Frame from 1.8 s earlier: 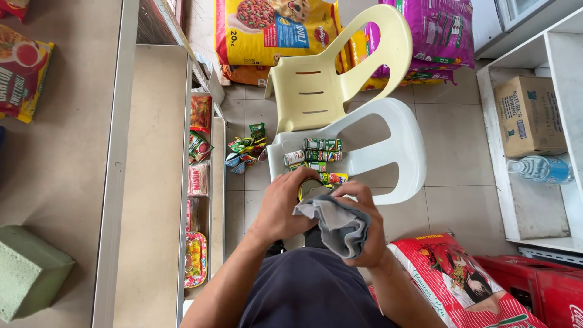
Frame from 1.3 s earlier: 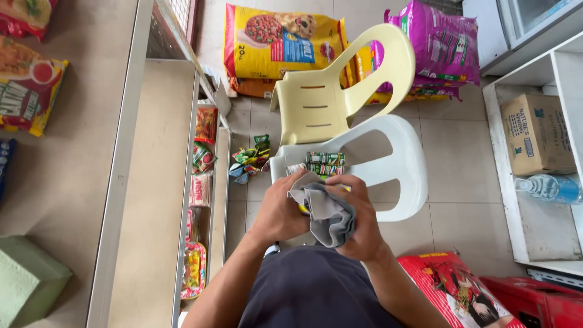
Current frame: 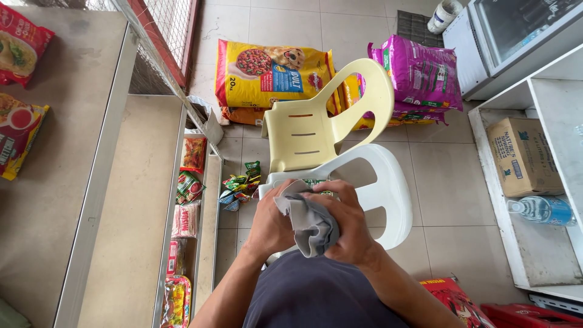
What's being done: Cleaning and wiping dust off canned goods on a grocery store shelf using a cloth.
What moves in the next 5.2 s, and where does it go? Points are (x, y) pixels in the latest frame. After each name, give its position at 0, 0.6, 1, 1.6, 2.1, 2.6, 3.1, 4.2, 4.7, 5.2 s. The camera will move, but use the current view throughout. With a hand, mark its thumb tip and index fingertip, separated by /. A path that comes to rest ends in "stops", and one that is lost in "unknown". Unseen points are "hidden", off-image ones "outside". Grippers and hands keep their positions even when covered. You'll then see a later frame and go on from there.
grey cloth: (309, 220) (323, 211) (352, 213) (407, 208) (428, 185) (376, 211) (341, 255) (262, 283) (266, 291) (330, 218)
yellow Argentina can: hidden (307, 212) (321, 206) (380, 199) (388, 199) (340, 208) (301, 228) (243, 271) (255, 276) (275, 253)
left hand: (316, 223)/(310, 195) (322, 228)/(317, 208) (335, 222)/(327, 187) (396, 204)/(387, 172) (396, 213)/(387, 178) (351, 215)/(335, 185) (321, 243)/(300, 208) (258, 268)/(242, 243) (268, 276)/(256, 246) (289, 271)/(280, 235)
right hand: (310, 229)/(309, 194) (326, 225)/(324, 199) (354, 225)/(349, 204) (399, 219)/(404, 188) (410, 200)/(416, 171) (361, 218)/(360, 192) (330, 255)/(322, 234) (250, 289)/(254, 255) (256, 293)/(256, 265) (319, 243)/(311, 228)

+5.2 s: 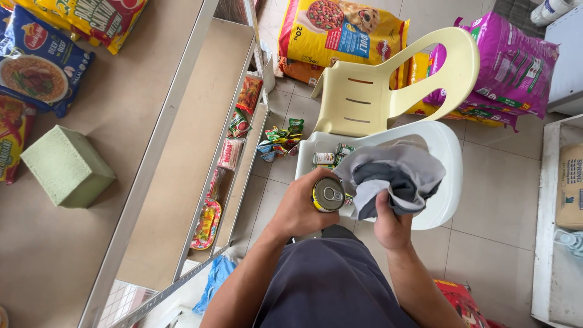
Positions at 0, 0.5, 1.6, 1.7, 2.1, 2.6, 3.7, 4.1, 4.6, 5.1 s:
grey cloth: (392, 178) (402, 201) (422, 184) (423, 178) (428, 203) (410, 196) (419, 203) (415, 196) (401, 192) (388, 195)
yellow Argentina can: (328, 195) (360, 180) (364, 182) (366, 182) (374, 188) hidden (383, 171) (373, 167) (361, 162) (350, 158)
left hand: (337, 215)/(337, 180) (369, 204)/(368, 165) (384, 201)/(369, 166) (386, 200)/(371, 167) (401, 206)/(388, 173) (403, 216)/(394, 172) (399, 197)/(386, 161) (400, 198)/(388, 165) (396, 187)/(381, 156) (328, 139)/(353, 142)
right hand: (373, 198)/(368, 183) (393, 215)/(381, 182) (431, 202)/(402, 182) (425, 199)/(402, 172) (423, 213)/(406, 191) (403, 204)/(396, 174) (407, 206)/(399, 181) (409, 205)/(404, 176) (402, 207)/(399, 169) (400, 214)/(391, 178)

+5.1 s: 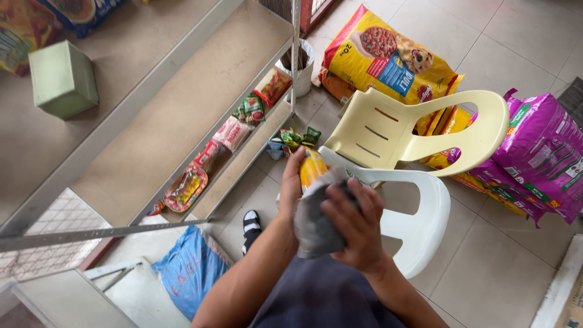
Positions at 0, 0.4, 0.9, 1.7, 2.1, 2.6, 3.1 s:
grey cloth: (322, 217) (332, 208) (328, 211) (302, 180) (262, 158) (245, 161) (277, 161)
yellow Argentina can: (313, 173) (316, 176) (316, 175) (285, 173) (268, 172) (241, 165) (249, 172)
left hand: (299, 147)/(323, 160) (300, 151)/(324, 162) (299, 147)/(319, 158) (285, 145)/(317, 150) (257, 134)/(286, 143) (235, 128)/(260, 140) (234, 134)/(261, 148)
right hand: (325, 239)/(331, 201) (323, 221)/(329, 196) (316, 226)/(327, 203) (291, 205)/(302, 161) (242, 174)/(259, 141) (223, 171)/(249, 143) (247, 176)/(269, 155)

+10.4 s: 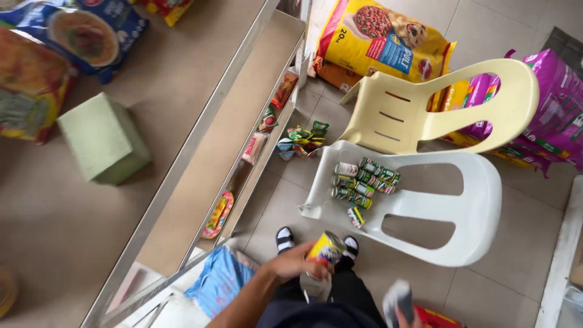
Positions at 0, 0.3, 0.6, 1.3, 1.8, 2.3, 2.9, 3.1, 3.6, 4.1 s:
grey cloth: (398, 302) (366, 260) (284, 249) (329, 207) (369, 172) (378, 198) (376, 181) (368, 213) (365, 183) (354, 219)
yellow Argentina can: (324, 254) (297, 263) (283, 216) (324, 213) (355, 212) (338, 188) (356, 214) (353, 215) (345, 217) (330, 210)
left hand: (324, 270)/(333, 251) (284, 246)/(308, 255) (264, 214)/(291, 218) (316, 185)/(330, 167) (334, 178)/(351, 164) (326, 185)/(350, 171) (335, 187)/(351, 177) (330, 184)/(349, 176) (321, 192)/(340, 185) (319, 194)/(331, 188)
right hand: (396, 308)/(396, 306) (371, 265)/(371, 246) (271, 287)/(305, 215) (319, 224)/(343, 155) (357, 195)/(361, 145) (366, 216)/(376, 153) (365, 204)/(367, 157) (363, 226)/(366, 160) (357, 207)/(360, 167) (355, 244)/(358, 164)

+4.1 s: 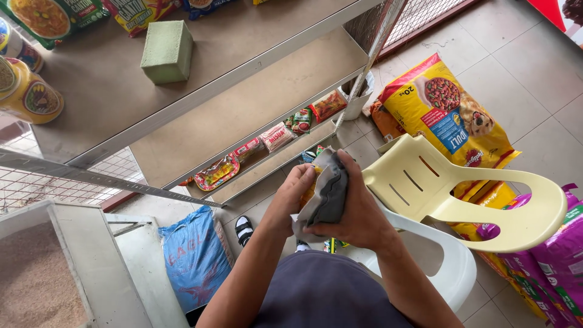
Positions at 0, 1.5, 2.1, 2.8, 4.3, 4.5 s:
grey cloth: (324, 195) (326, 189) (318, 191) (324, 196) (356, 180) (330, 205)
left hand: (307, 168)/(320, 171) (296, 164)/(313, 164) (297, 161)/(314, 164) (310, 174)/(319, 160) (307, 170)/(322, 175) (304, 169)/(322, 171)
right hand: (315, 217)/(347, 152) (317, 204)/(337, 158) (305, 224)/(326, 153) (308, 220)/(337, 148) (334, 188)/(355, 151) (320, 211)/(336, 163)

